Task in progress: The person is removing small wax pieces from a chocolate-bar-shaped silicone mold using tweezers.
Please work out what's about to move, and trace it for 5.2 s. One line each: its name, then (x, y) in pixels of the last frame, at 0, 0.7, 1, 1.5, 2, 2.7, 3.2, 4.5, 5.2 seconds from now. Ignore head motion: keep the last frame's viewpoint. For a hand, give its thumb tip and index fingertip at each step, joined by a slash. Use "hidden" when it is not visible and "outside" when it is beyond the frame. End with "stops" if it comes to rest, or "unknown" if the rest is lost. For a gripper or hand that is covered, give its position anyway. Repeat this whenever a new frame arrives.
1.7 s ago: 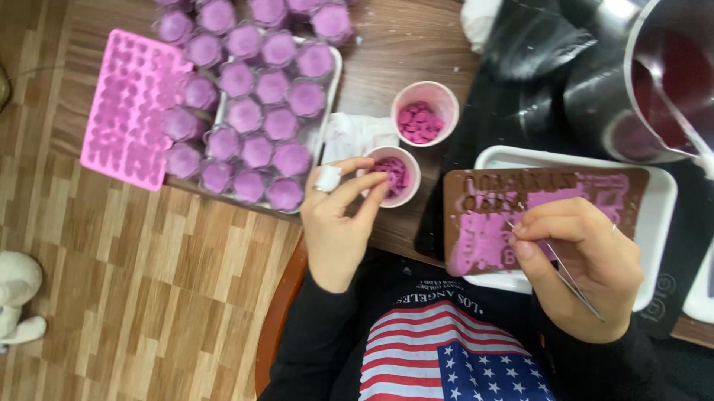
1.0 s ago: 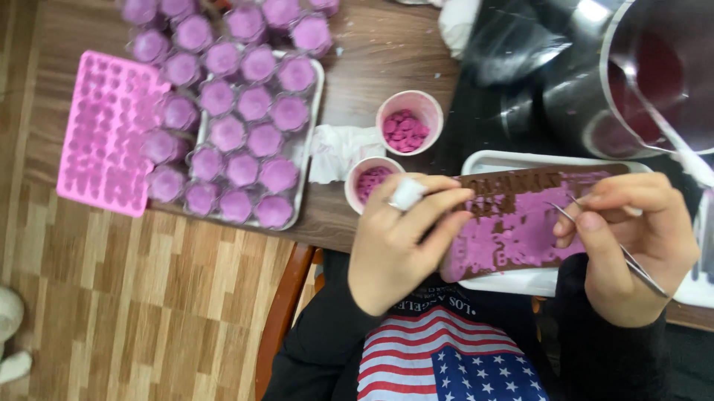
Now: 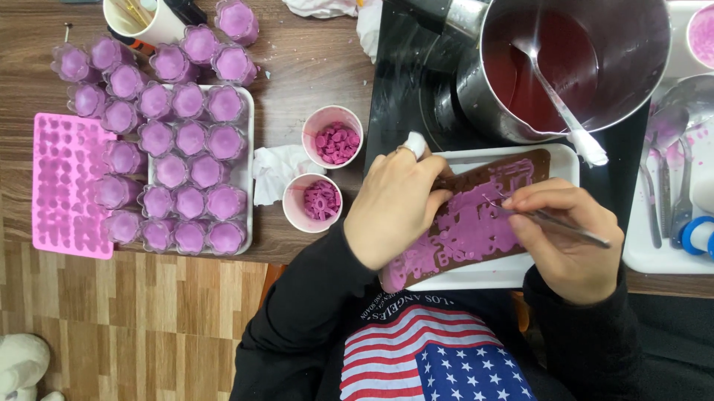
metal tweezers: (554, 222) (515, 240) (512, 244) (502, 247) (506, 248) (501, 244) (517, 250) (518, 272) (524, 261)
brown silicone letter mold: (464, 218) (462, 223) (463, 223) (462, 223) (461, 222) (454, 215) (456, 215) (450, 208) (450, 208)
small pink wax letter: hidden hidden hidden hidden hidden hidden (475, 218) (454, 233) (442, 234)
left hand: (450, 196)/(446, 178) (462, 193)/(463, 158) (460, 202)/(460, 158) (458, 198)/(454, 159) (458, 197)/(454, 158) (447, 184)/(444, 152) (462, 204)/(460, 170) (451, 247)/(455, 213) (445, 247)/(445, 221)
right hand: (515, 218)/(524, 205) (475, 229)/(480, 196) (472, 230)/(476, 201) (470, 229)/(466, 207) (472, 228)/(471, 217) (475, 223)/(476, 215) (475, 224)/(488, 211) (463, 245)/(474, 236) (478, 219)/(486, 208)

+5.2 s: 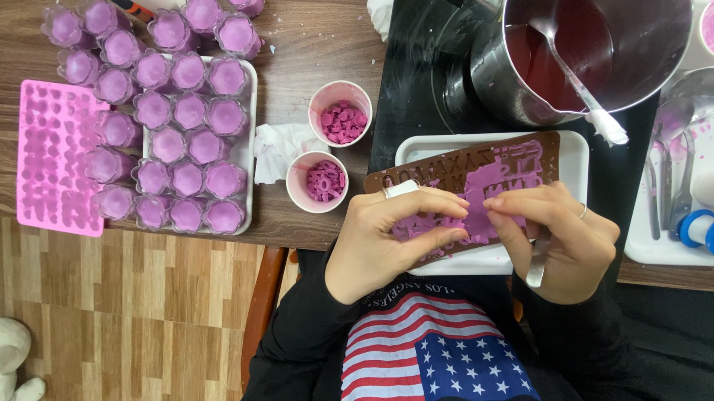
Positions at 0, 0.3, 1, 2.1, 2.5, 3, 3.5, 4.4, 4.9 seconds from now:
metal tweezers: (540, 254) (580, 250) (551, 215) (542, 214) (532, 217) (533, 218) (535, 220) (558, 226) (535, 251)
small pink wax letter: (456, 223) (455, 216) (452, 209) (456, 203) (460, 207) (460, 209) (464, 209) (457, 220) (462, 227)
left hand: (460, 237)/(461, 210) (451, 229)/(463, 203) (448, 220)/(455, 193) (450, 215)/(451, 188) (451, 217)/(455, 190) (451, 219)/(458, 195) (454, 219)/(461, 194) (450, 231)/(460, 191) (453, 237)/(466, 197)
right hand: (491, 209)/(502, 198) (589, 229)/(529, 203) (528, 208)/(520, 187) (518, 217)/(522, 192) (505, 218)/(511, 192) (504, 219)/(514, 193) (509, 221)/(520, 195) (523, 225)/(536, 209) (516, 261)/(507, 240)

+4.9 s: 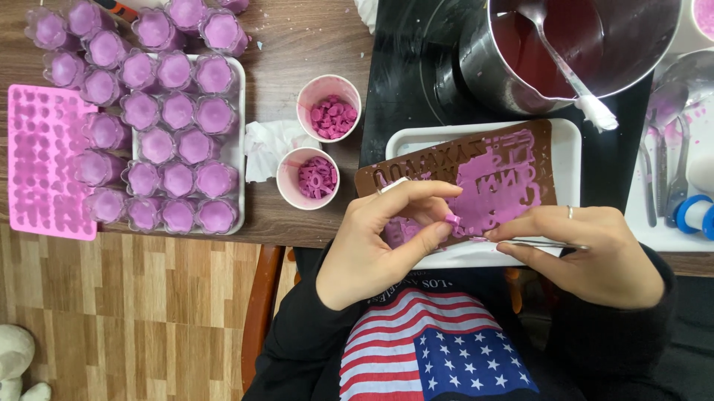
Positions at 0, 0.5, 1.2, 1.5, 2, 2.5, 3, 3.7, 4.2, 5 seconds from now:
metal tweezers: (529, 243) (529, 247) (588, 226) (561, 218) (536, 209) (539, 210) (539, 226) (523, 212) (518, 213) (525, 218)
small pink wax letter: (453, 221) (476, 240) (465, 227) (463, 221) (452, 206) (444, 200) (447, 210) (443, 225) (443, 233) (447, 241)
left hand: (444, 231)/(456, 190) (467, 246)/(486, 210) (453, 232)/(451, 206) (456, 235)/(448, 198) (450, 224)/(453, 188) (446, 218)/(443, 179) (449, 227)/(447, 190) (449, 243)/(440, 216) (445, 249)/(449, 227) (448, 257)/(457, 231)
right hand: (511, 253)/(501, 232) (506, 260)/(495, 233) (536, 226)/(555, 196) (526, 219)/(550, 207) (502, 210)/(522, 195) (504, 206)/(523, 196) (491, 218)/(516, 192) (499, 220)/(509, 197) (493, 224)/(503, 196) (502, 230)/(512, 210)

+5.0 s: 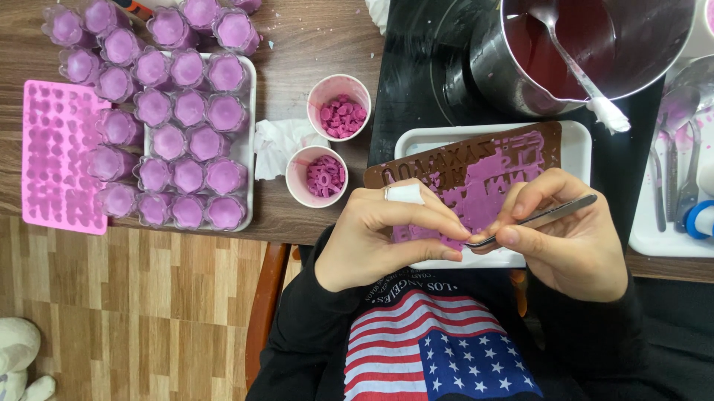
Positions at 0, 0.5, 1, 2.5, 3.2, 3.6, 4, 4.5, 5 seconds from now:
metal tweezers: (532, 222) (532, 219) (533, 213) (548, 215) (549, 212) (554, 209) (555, 209) (551, 214) (561, 218)
small pink wax letter: (454, 243) (453, 242) (457, 239) (463, 235) (464, 231) stops
left hand: (454, 260)/(464, 234) (449, 257)/(469, 232) (453, 254)/(472, 235) (458, 250)/(476, 226) (459, 242)/(476, 220) stops
right hand: (509, 233)/(520, 214) (506, 231)/(513, 207) (506, 226)/(514, 200) (518, 227)/(535, 214) (519, 221)/(537, 206) (524, 220)/(541, 199) (524, 218)/(542, 203) (521, 223)/(538, 207) (527, 225)/(547, 211)

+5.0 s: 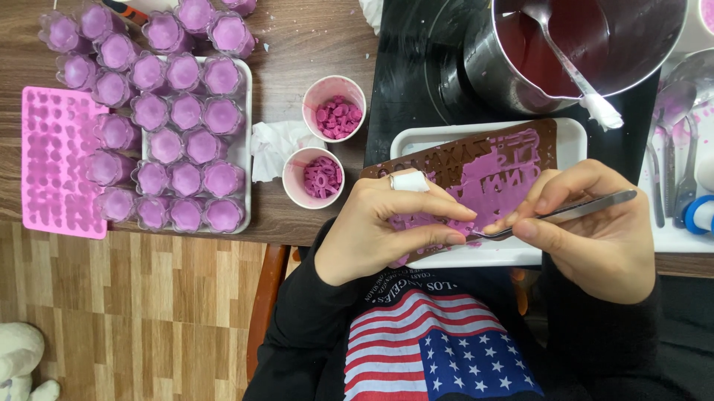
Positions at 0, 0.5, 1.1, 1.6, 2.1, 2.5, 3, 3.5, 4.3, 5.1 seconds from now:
metal tweezers: (557, 216) (555, 219) (557, 220) (561, 216) (559, 213) (559, 225) (555, 226) (555, 227) (554, 228) (554, 242)
left hand: (459, 242)/(469, 215) (458, 245)/(468, 217) (457, 243)/(471, 217) (455, 230)/(462, 200) (455, 236)/(456, 212) (450, 227)/(461, 198) (455, 235)/(462, 206) (458, 232)/(464, 204) (461, 238)/(467, 212) (460, 237)/(468, 214)
right hand: (523, 223)/(543, 209) (520, 226)/(538, 212) (521, 224)/(539, 212) (524, 219)/(544, 210) (523, 216)/(544, 211) (519, 224)/(542, 210) (513, 223)/(534, 213) (510, 225)/(530, 215) (507, 226)/(527, 217) (496, 228)/(523, 222)

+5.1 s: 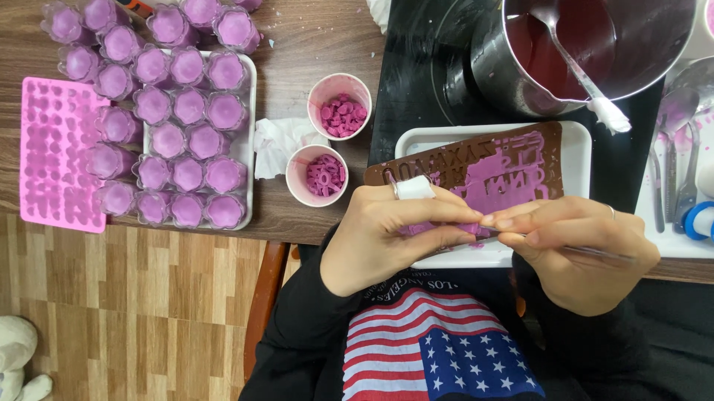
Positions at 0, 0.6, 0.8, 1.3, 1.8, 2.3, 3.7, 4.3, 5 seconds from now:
metal tweezers: (561, 245) (545, 217) (535, 214) (531, 211) (575, 208) (585, 222) (546, 226) (562, 224) (555, 214)
small pink wax letter: (473, 229) (474, 243) (477, 248) (478, 243) (464, 213) (473, 215) (471, 201) (477, 200) (480, 229)
left hand: (467, 238)/(477, 215) (469, 252)/(483, 230) (470, 256)/(484, 237) (474, 252)/(486, 229) (456, 227)/(470, 196) (468, 230)/(474, 198) (463, 210)/(469, 185) (480, 231)/(474, 172) (472, 237)/(483, 209)
right hand: (503, 229)/(531, 225) (514, 229)/(533, 221) (512, 227)/(523, 210) (517, 218)/(523, 201) (543, 210)/(566, 205) (546, 215)/(579, 206) (481, 204)/(501, 204) (508, 214)/(537, 207) (515, 221)/(536, 213)

